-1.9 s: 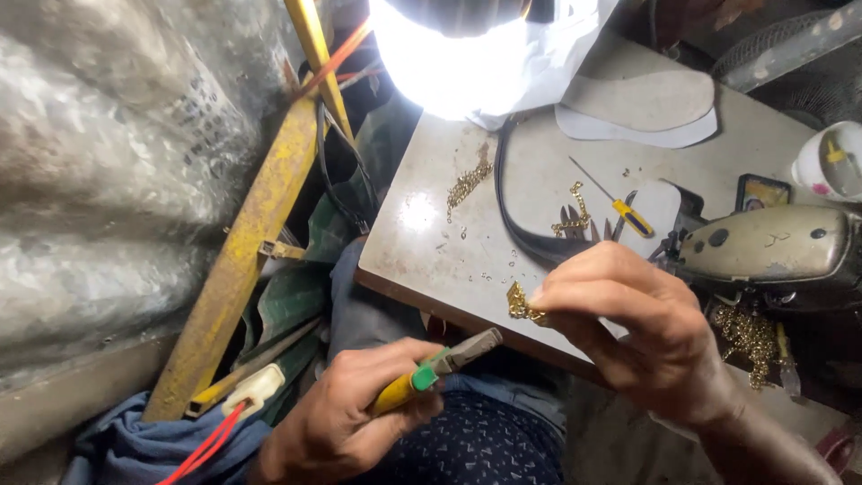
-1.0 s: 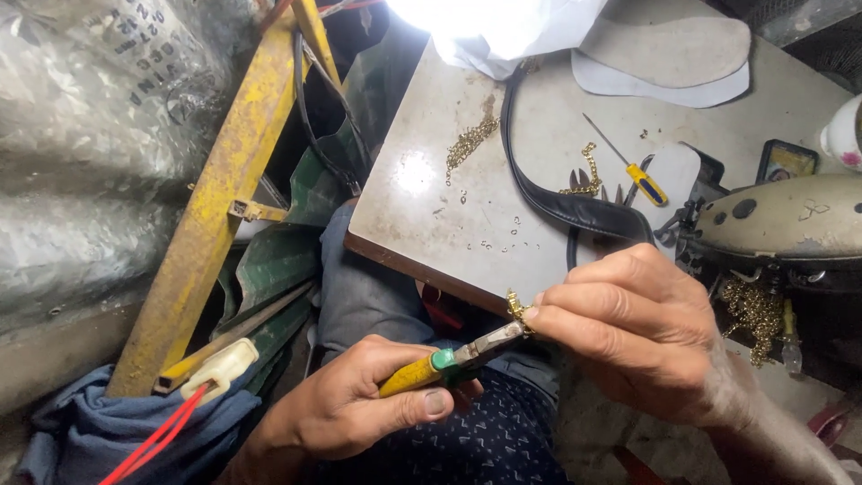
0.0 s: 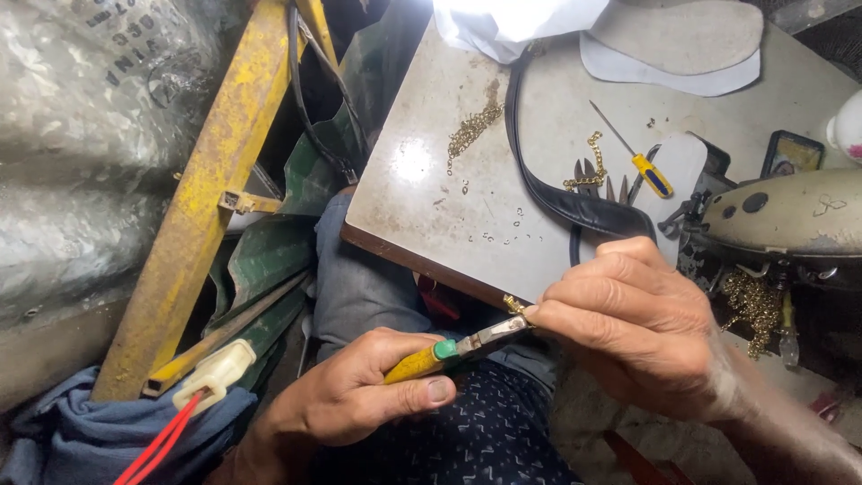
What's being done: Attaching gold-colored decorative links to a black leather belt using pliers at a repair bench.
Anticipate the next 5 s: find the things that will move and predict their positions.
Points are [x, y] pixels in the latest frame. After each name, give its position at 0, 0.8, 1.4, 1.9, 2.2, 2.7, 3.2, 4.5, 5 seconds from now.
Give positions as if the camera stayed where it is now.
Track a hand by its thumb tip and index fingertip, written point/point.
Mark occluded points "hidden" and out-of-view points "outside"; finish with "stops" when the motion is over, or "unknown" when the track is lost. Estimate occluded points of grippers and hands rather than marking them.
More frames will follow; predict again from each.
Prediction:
yellow and green pliers: [448, 350] [458, 338] [449, 347] [453, 352] [458, 363] [466, 360] [467, 361] [396, 312] [382, 301]
black leather belt with gold ends: [572, 207] [564, 234] [557, 229] [561, 220] [565, 214] [573, 209] [574, 211] [567, 229] [539, 119]
left hand: [452, 387]/[419, 400] [450, 371]/[441, 368] [448, 393]/[452, 410] [444, 387]/[446, 414] [448, 392]/[477, 409] [458, 387]/[486, 401] [457, 385]/[470, 408] [406, 348]/[437, 332] [393, 331]/[421, 326]
right hand: [551, 318]/[532, 313] [542, 315]/[531, 291] [536, 309]/[532, 283] [528, 317]/[519, 291] [555, 324]/[525, 308] [564, 321]/[533, 307] [559, 324]/[531, 310] [557, 186]/[542, 176] [540, 177]/[533, 164]

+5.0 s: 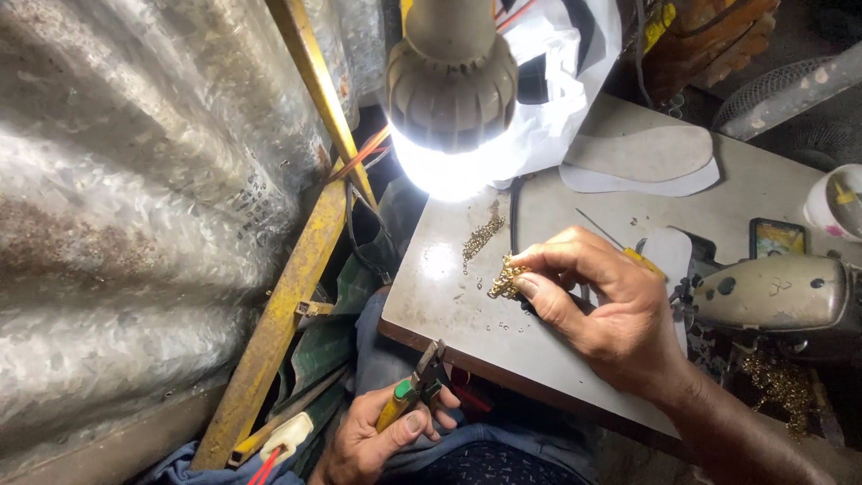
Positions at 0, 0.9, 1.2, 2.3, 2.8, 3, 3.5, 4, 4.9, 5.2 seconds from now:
yellow and green pliers: [414, 387] [447, 378] [457, 382] [464, 381] [463, 380] [461, 377] [418, 331] [465, 298] [478, 317] [471, 332]
black leather belt with gold ends: [517, 242] [523, 274] [530, 276] [527, 276] [526, 275] [524, 274] [516, 273] [527, 290] [525, 319] [527, 320]
left hand: [423, 414]/[448, 410] [457, 407]/[481, 406] [462, 414]/[484, 415] [467, 404]/[483, 419] [466, 400]/[475, 423] [464, 399]/[470, 420] [442, 356]/[455, 346] [488, 337]/[493, 343] [506, 361]/[509, 357] [485, 364]/[496, 352]
right hand: [523, 283]/[517, 273] [521, 332]/[502, 318] [522, 341]/[508, 321] [516, 340]/[518, 335] [515, 336]/[518, 336] [514, 331]/[517, 331] [524, 314]/[507, 313] [523, 340]/[508, 341] [540, 367]/[536, 370] [546, 363]/[544, 369]

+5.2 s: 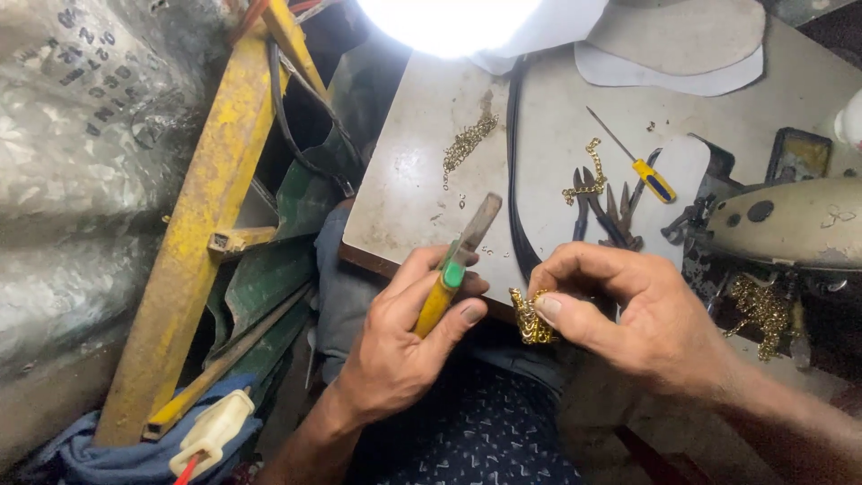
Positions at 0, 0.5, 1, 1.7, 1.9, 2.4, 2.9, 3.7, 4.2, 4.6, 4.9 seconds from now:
yellow and green pliers: [455, 267] [432, 309] [442, 314] stops
black leather belt with gold ends: [524, 251] [511, 262] [499, 275] [499, 281] stops
left hand: [474, 308]/[484, 290] [419, 299]/[418, 296] [440, 282]/[424, 302] [430, 295]/[418, 309] [429, 298]/[420, 309] [432, 297]/[429, 291] [431, 289]/[429, 291] [437, 287]/[428, 298] [432, 292]/[434, 291] [438, 285]/[427, 307] [438, 285]/[426, 310]
right hand: [545, 303]/[540, 309] [542, 301]/[537, 318] [535, 302]/[535, 321] [530, 302]/[536, 327] [528, 302]/[541, 327] [525, 295]/[538, 323] stops

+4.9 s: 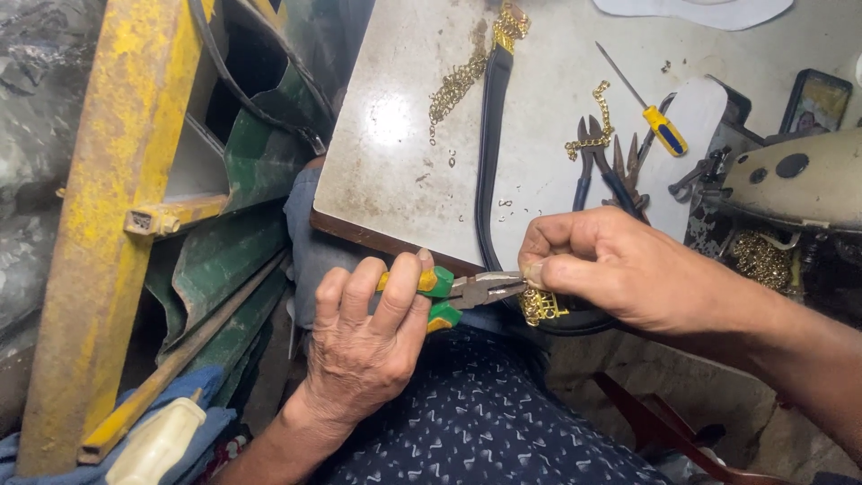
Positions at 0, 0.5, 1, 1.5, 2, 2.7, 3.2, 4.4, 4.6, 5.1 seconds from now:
yellow and green pliers: [439, 296] [379, 198] [382, 168] [381, 175] [387, 175] [387, 175] [371, 182] [499, 381] [500, 383] [507, 383]
black leather belt with gold ends: [489, 256] [513, 278] [492, 283] [486, 284] [494, 288] [497, 298] [529, 307] [552, 181] [558, 180] [564, 182]
left hand: [426, 265]/[412, 293] [405, 228]/[379, 217] [406, 191]/[373, 194] [398, 203]/[397, 194] [418, 232]/[411, 144] [408, 213]/[338, 164] [384, 202]/[343, 169] [476, 391]/[512, 406] [473, 393]/[482, 433] [475, 407]/[492, 437]
right hand: [528, 267]/[543, 296] [549, 131]/[531, 142] [496, 138]/[472, 128] [506, 155]/[476, 151] [486, 185]/[464, 174] [507, 183]/[489, 168] [588, 181]/[576, 171] [554, 268]/[554, 254] [569, 272]/[550, 261] [554, 288]/[548, 270]

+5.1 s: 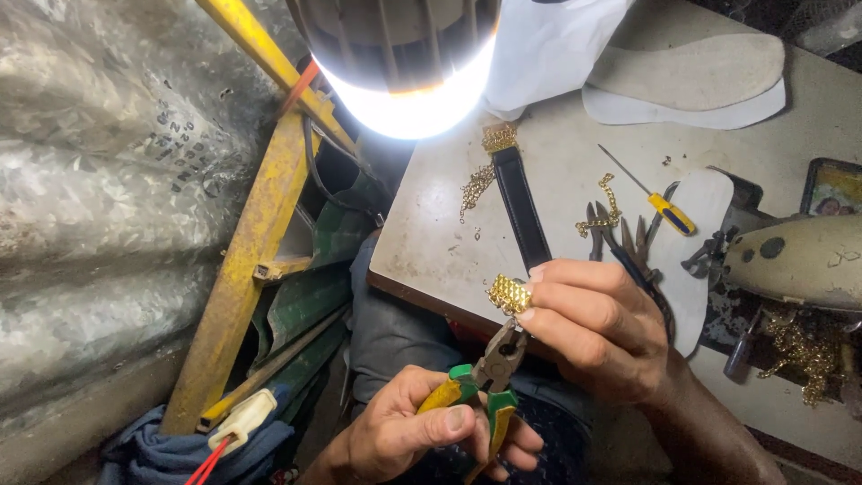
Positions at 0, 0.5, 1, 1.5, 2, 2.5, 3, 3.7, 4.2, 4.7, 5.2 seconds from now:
yellow and green pliers: [481, 389] [473, 386] [470, 390] [472, 389] [474, 392] [475, 392] [465, 365] [415, 248] [415, 239] stops
black leather belt with gold ends: [536, 251] [540, 248] [536, 251] [540, 253] [544, 257] [543, 259] [537, 239] [554, 286] [581, 317] [602, 331] [623, 316]
short gold chain: [613, 213] [613, 213] [613, 213] [613, 213] [613, 213] [613, 213] [613, 213] [613, 213] [613, 213] [613, 213] [606, 179]
left hand: [471, 422]/[489, 457] [469, 411]/[509, 446] [464, 418]/[475, 461] [469, 416]/[502, 453] [469, 414]/[493, 456] [472, 412]/[494, 459] [472, 391]/[494, 390] [430, 270]/[406, 281] [471, 263]/[458, 263] [583, 222]/[584, 213] [593, 168]/[585, 186]
right hand: [530, 329]/[525, 314] [532, 319]/[518, 314] [532, 330]/[518, 320] [534, 330]/[522, 320] [536, 337]/[523, 323] [538, 339]/[523, 324] [530, 282]/[521, 269] [580, 315]/[566, 308] [610, 306]/[607, 289] [615, 304]/[627, 282] [634, 248]/[638, 221]

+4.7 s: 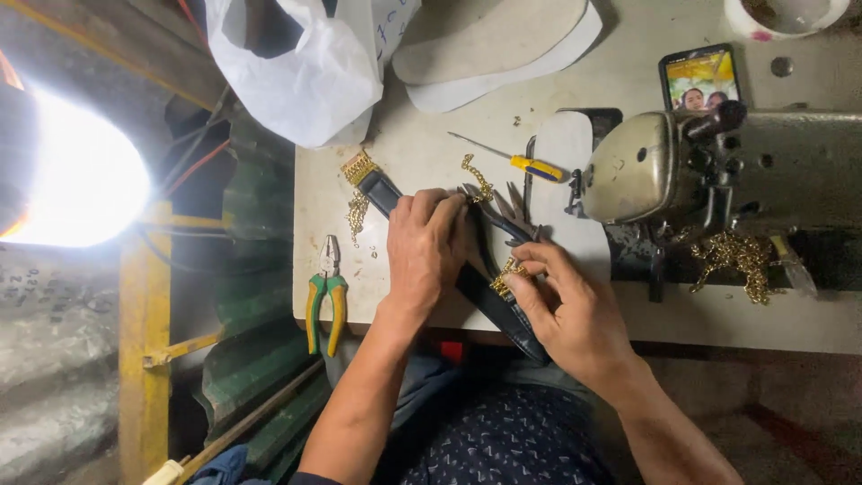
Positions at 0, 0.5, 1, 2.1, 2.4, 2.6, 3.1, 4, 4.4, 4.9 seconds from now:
black leather belt with gold ends: [492, 307] [485, 296] [448, 282] [264, 263] stops
short gold chain: [481, 185] [404, 179] [332, 216] [293, 279] [294, 310] [301, 303] [291, 302] [291, 297] [285, 292] [294, 293]
left hand: [462, 209]/[460, 201] [394, 173]/[402, 189] [316, 200]/[329, 204] [262, 328]/[294, 296] [282, 327]/[296, 306] [282, 315]/[302, 310] [268, 319]/[288, 307] [277, 304]/[283, 306] [267, 305]/[269, 299] [271, 309]/[272, 298]
right hand: [501, 277]/[510, 252] [472, 225]/[474, 198] [434, 182]/[439, 168] [308, 288]/[290, 277] [312, 296]/[295, 293] [319, 296]/[304, 286] [310, 308]/[305, 295] [309, 304]/[305, 290] [310, 298]/[308, 289] [326, 296]/[317, 286]

